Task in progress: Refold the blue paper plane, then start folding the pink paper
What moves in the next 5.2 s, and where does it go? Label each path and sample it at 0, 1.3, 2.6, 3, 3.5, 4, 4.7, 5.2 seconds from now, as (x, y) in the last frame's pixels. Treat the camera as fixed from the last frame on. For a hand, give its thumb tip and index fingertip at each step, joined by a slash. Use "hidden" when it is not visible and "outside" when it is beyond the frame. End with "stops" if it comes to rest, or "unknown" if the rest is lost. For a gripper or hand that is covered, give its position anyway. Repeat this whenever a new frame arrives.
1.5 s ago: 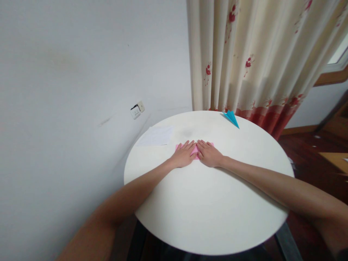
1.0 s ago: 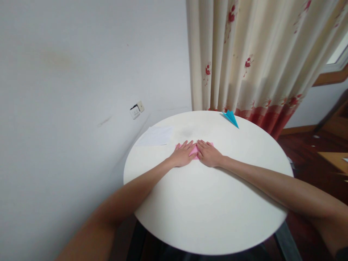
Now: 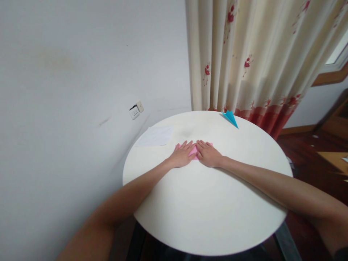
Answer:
right hand: (197, 153)/(196, 144) (198, 153)/(198, 143) (198, 153)/(198, 142) (197, 154)/(196, 143) (197, 148)/(198, 138) (204, 138)/(202, 132) (200, 141)/(199, 134) (199, 144)/(197, 138)

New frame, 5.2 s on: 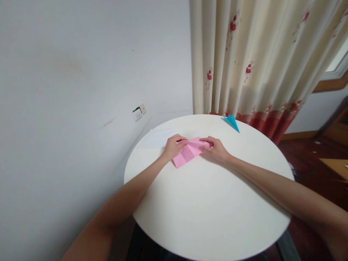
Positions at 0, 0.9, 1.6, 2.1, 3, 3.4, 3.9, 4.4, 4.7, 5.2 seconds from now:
pink paper sheet: (191, 150) (191, 151) (192, 150) (192, 150) (191, 147) (189, 153) (189, 157) (192, 159) (193, 159) (202, 155)
left hand: (188, 142)/(188, 141) (187, 142)/(188, 140) (186, 141)/(189, 141) (188, 142)/(189, 139) (189, 141)/(187, 133) (188, 140)/(189, 137) (189, 139)/(192, 142) (192, 142)/(191, 138) (190, 141)/(189, 133) (201, 163)/(206, 154)
right hand: (201, 147)/(199, 141) (204, 143)/(202, 140) (209, 141)/(206, 136) (205, 141)/(203, 135) (205, 139)/(206, 133) (204, 141)/(204, 134) (201, 145)/(201, 136) (201, 143)/(201, 136) (202, 143)/(202, 137) (213, 146)/(212, 140)

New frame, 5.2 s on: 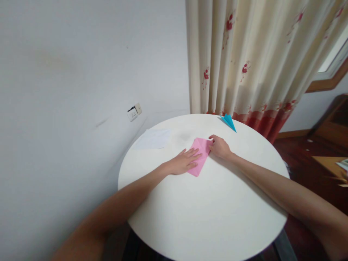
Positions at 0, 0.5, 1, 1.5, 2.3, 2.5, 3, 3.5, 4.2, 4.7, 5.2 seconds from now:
pink paper sheet: (199, 155) (200, 157) (198, 158) (201, 155) (187, 163) (188, 160) (190, 157) (194, 163) (199, 171) stops
left hand: (198, 164)/(203, 155) (196, 179)/(205, 159) (188, 179)/(200, 155) (200, 172)/(206, 152) (193, 148)/(191, 147) (193, 146)/(192, 149) (193, 142)/(193, 145) (193, 141)/(190, 136) (193, 145)/(192, 143) stops
right hand: (211, 146)/(209, 140) (207, 146)/(206, 142) (210, 146)/(206, 144) (211, 145)/(208, 145) (202, 143)/(200, 141) (201, 139)/(201, 133) (198, 139)/(204, 147) (197, 143)/(205, 149) (197, 144)/(201, 152) (197, 144)/(201, 152) (196, 145)/(196, 151)

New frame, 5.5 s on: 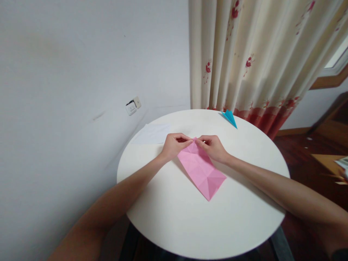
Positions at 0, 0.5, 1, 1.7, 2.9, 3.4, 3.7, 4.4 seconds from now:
pink paper sheet: (201, 167) (203, 167) (203, 167) (205, 161) (202, 155) (202, 156) (200, 156) (199, 155)
left hand: (195, 141)/(192, 141) (195, 140)/(194, 143) (195, 141)/(195, 142) (195, 147)/(197, 146) (195, 143)/(189, 134) (196, 138)/(194, 139) (192, 136)/(190, 137) (191, 136)/(186, 138)
right hand: (195, 140)/(195, 147) (196, 142)/(195, 147) (196, 142)/(195, 147) (199, 148)/(194, 148) (203, 135)/(202, 136) stops

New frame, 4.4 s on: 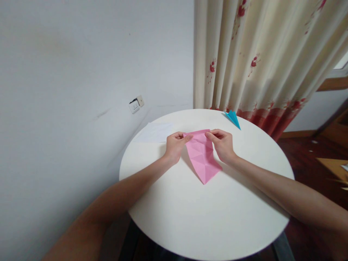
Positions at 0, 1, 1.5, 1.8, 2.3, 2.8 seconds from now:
pink paper sheet: (201, 155) (201, 155) (201, 156) (202, 157) (204, 162) (205, 155)
right hand: (206, 133)/(207, 135) (206, 133)/(207, 135) (206, 133)/(207, 134) (205, 135)/(205, 136) (203, 138)/(202, 140) (208, 131)/(208, 133)

